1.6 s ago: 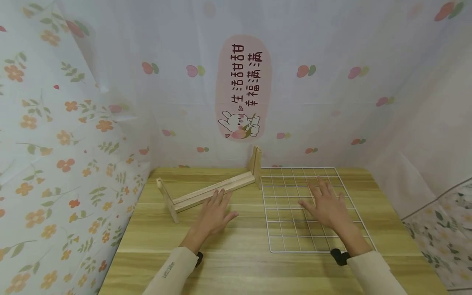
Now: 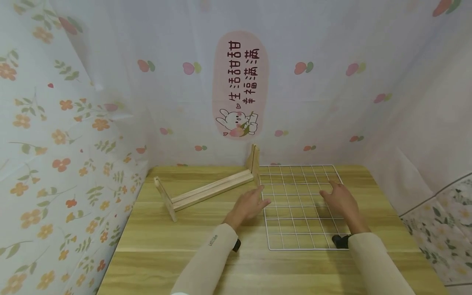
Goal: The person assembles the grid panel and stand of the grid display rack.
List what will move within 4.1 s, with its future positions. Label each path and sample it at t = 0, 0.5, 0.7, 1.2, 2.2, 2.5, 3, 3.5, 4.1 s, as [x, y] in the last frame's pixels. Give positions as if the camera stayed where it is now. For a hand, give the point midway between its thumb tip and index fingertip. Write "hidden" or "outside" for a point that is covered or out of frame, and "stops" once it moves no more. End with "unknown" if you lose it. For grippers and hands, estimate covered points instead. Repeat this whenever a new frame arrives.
right hand: [328, 186] [331, 190] [331, 190] [330, 194] [329, 200] [330, 199] [331, 201] [329, 199] [330, 197]

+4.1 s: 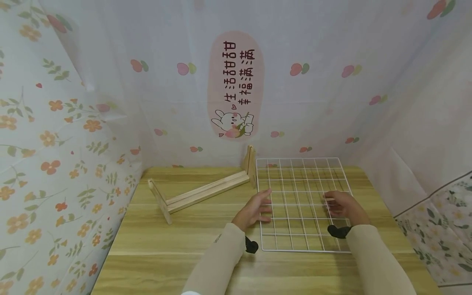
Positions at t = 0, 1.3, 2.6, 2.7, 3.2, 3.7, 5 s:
white wire grid panel: [305, 201] [308, 188] [309, 178] [309, 177] [308, 176] [307, 177] [302, 173]
left hand: [272, 191] [276, 183] [274, 177] [273, 177] [271, 175] [267, 174] [263, 171]
right hand: [326, 198] [331, 187] [334, 179] [333, 178] [332, 177] [330, 179] [327, 174]

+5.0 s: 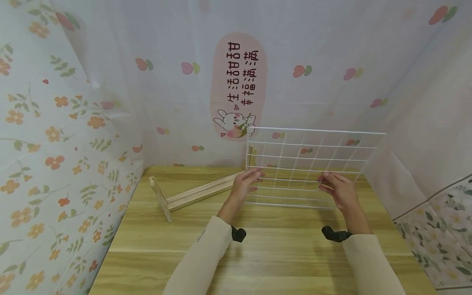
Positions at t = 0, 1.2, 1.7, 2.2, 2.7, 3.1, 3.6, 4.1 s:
white wire grid panel: [303, 174] [290, 165] [287, 162] [280, 158] [278, 155] [275, 151] [268, 149] [268, 147]
left hand: [264, 171] [245, 167] [225, 167] [178, 166] [154, 174] [152, 179] [157, 176] [164, 173]
right hand: [327, 175] [314, 167] [311, 164] [305, 161] [303, 157] [302, 153] [296, 150] [296, 149]

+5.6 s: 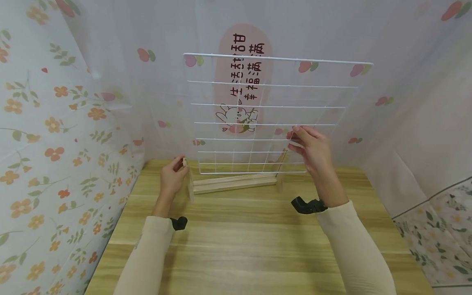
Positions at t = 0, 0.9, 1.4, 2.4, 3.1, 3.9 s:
white wire grid panel: [263, 125] [259, 113] [261, 105] [259, 108] [258, 110] [255, 114]
wooden rack stand: [235, 183] [245, 186] stops
left hand: [188, 161] [199, 159] stops
right hand: [296, 128] [293, 117] [294, 108] [291, 110] [290, 114] [288, 118]

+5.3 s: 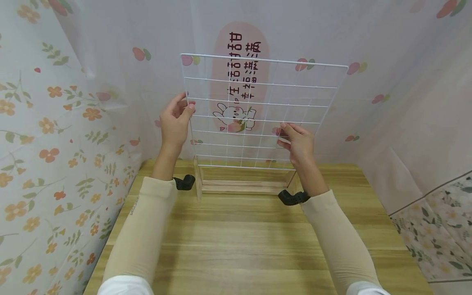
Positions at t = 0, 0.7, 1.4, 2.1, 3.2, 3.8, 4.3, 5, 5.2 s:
white wire grid panel: [253, 120] [251, 124] [251, 125] [252, 131] [252, 135] [251, 139] [251, 141] [250, 145] [250, 145]
left hand: [192, 98] [187, 93] [187, 98] [190, 105] [192, 112] [192, 116] [194, 120] [194, 125] [195, 127]
right hand: [283, 124] [282, 125] [282, 129] [315, 122] [325, 111] [322, 115] [321, 119] [318, 123] [317, 125]

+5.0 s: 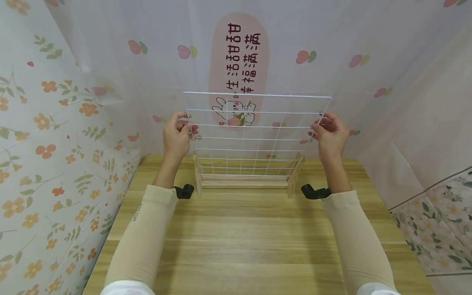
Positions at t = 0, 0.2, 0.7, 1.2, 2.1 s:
left hand: [192, 120] [193, 123] [194, 125] [195, 129] unknown
right hand: [318, 118] [318, 119] [316, 125] [314, 130] unknown

